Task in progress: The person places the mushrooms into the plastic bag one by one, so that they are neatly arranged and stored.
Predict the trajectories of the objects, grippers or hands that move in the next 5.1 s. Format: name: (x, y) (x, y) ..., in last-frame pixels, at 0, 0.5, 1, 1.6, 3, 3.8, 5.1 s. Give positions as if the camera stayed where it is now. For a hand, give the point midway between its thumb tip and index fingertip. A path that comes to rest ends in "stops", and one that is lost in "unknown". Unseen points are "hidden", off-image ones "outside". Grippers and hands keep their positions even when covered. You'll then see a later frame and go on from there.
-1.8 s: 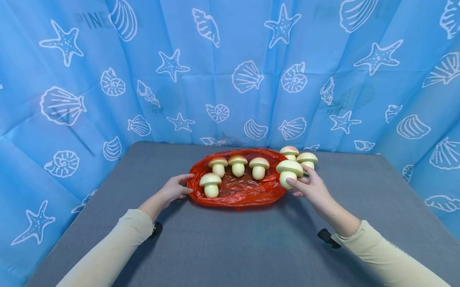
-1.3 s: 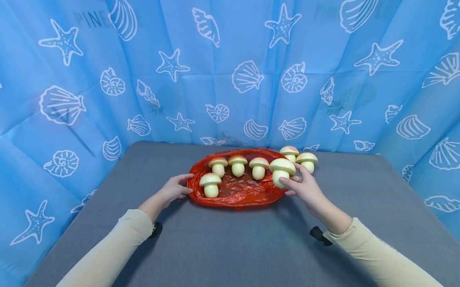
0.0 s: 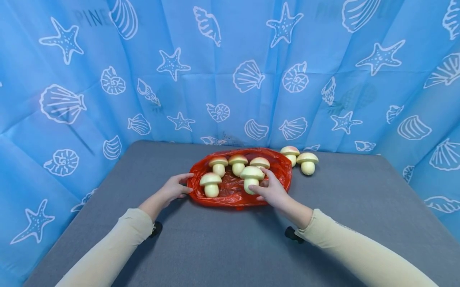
cream toy mushroom: (252, 179) (242, 180) (237, 183) stops
right hand: (259, 177) (250, 179) (245, 181) (240, 181) (249, 179) (273, 171) (311, 158)

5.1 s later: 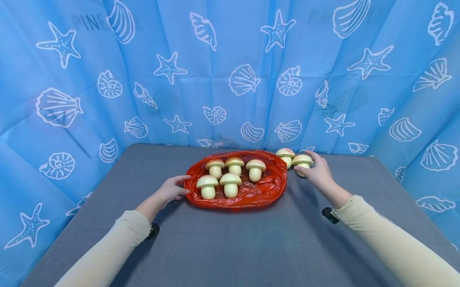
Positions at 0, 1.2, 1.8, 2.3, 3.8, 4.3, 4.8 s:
cream toy mushroom: (303, 164) (302, 164) (302, 164) (304, 166) (309, 172) (306, 172) (297, 174)
right hand: (306, 159) (309, 161) (308, 161) (310, 163) (315, 169) (312, 169) (304, 171)

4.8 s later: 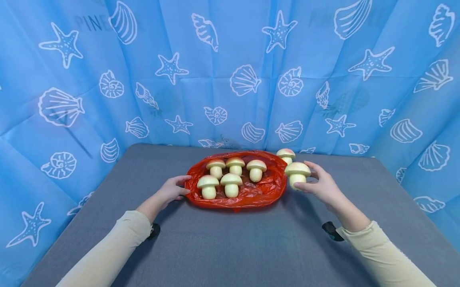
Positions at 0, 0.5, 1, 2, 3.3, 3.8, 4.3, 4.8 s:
cream toy mushroom: (298, 175) (283, 177) (272, 179) (256, 184) (252, 187) stops
right hand: (304, 172) (290, 176) (278, 177) (262, 182) (266, 182) (274, 177) (288, 168) (299, 159)

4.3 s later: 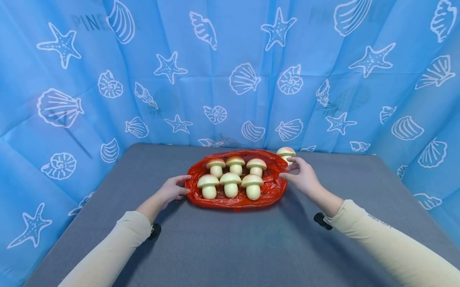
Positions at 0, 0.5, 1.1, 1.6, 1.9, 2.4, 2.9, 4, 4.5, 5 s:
cream toy mushroom with pink-tinged cap: (286, 155) (286, 155) (286, 155) (286, 155) (286, 155) (287, 156) (292, 159) (300, 163) (298, 166) (287, 172)
right hand: (288, 167) (299, 158) (297, 154) (293, 154) (292, 154) (294, 155) (298, 157) (304, 160) (304, 164) (294, 170)

